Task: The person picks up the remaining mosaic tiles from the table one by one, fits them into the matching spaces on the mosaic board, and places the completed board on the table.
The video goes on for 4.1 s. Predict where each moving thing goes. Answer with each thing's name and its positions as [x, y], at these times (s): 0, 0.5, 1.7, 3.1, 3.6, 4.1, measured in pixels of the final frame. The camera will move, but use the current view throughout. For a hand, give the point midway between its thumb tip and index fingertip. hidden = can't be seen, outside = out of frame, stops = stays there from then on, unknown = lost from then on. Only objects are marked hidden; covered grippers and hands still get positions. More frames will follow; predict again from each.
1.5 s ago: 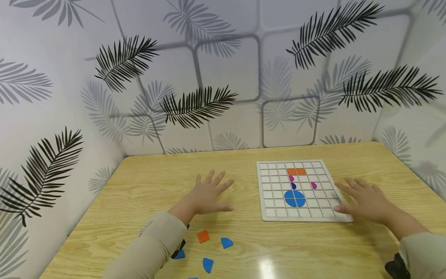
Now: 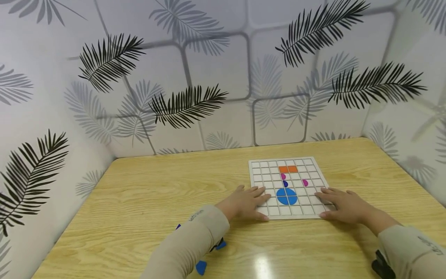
white grid mosaic board: hidden [283, 187] [265, 192] stops

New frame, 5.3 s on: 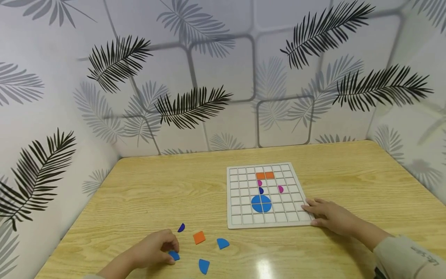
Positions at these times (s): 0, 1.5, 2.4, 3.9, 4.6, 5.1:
blue quarter-circle tile: [174, 255] [188, 232] [228, 208] [285, 202] [289, 205] [289, 206]
left hand: [182, 247] [197, 224] [231, 202] [284, 195] [288, 196] [289, 198]

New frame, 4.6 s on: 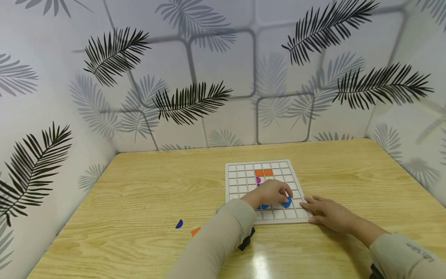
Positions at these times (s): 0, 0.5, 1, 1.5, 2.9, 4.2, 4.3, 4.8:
left hand: [286, 194] [287, 196] [285, 196] [285, 198] [258, 198] [222, 226] [221, 227] [221, 232]

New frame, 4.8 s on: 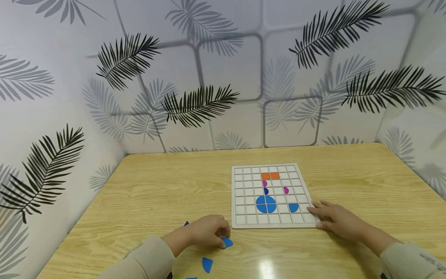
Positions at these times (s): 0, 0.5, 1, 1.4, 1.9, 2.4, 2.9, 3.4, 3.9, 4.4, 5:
blue quarter-circle tile: [227, 243] [226, 242] [231, 234] [242, 226] [256, 222] [266, 212] [277, 209] [283, 207] stops
left hand: [227, 234] [227, 234] [234, 230] [246, 220] [259, 214] [266, 203] [276, 198] [280, 198] [282, 199] stops

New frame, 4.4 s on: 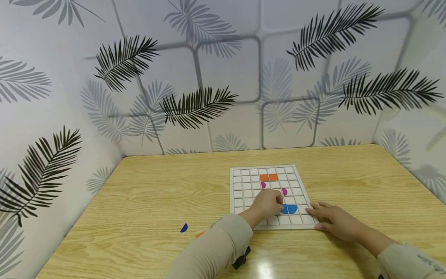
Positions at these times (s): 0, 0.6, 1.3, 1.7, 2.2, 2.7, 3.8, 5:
left hand: [279, 201] [281, 203] [281, 203] [277, 199] [268, 201] [256, 212] [215, 265] [203, 271]

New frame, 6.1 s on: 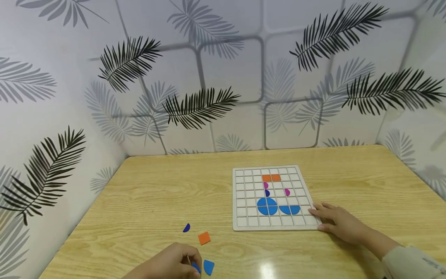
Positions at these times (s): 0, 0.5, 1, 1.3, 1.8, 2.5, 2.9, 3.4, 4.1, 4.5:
blue quarter-circle tile: [196, 268] [209, 239] [225, 220] [236, 209] [252, 205] [268, 200] [276, 199] [282, 200] stops
left hand: [203, 262] [215, 233] [228, 212] [238, 204] [254, 201] [267, 193] [275, 191] [281, 191] stops

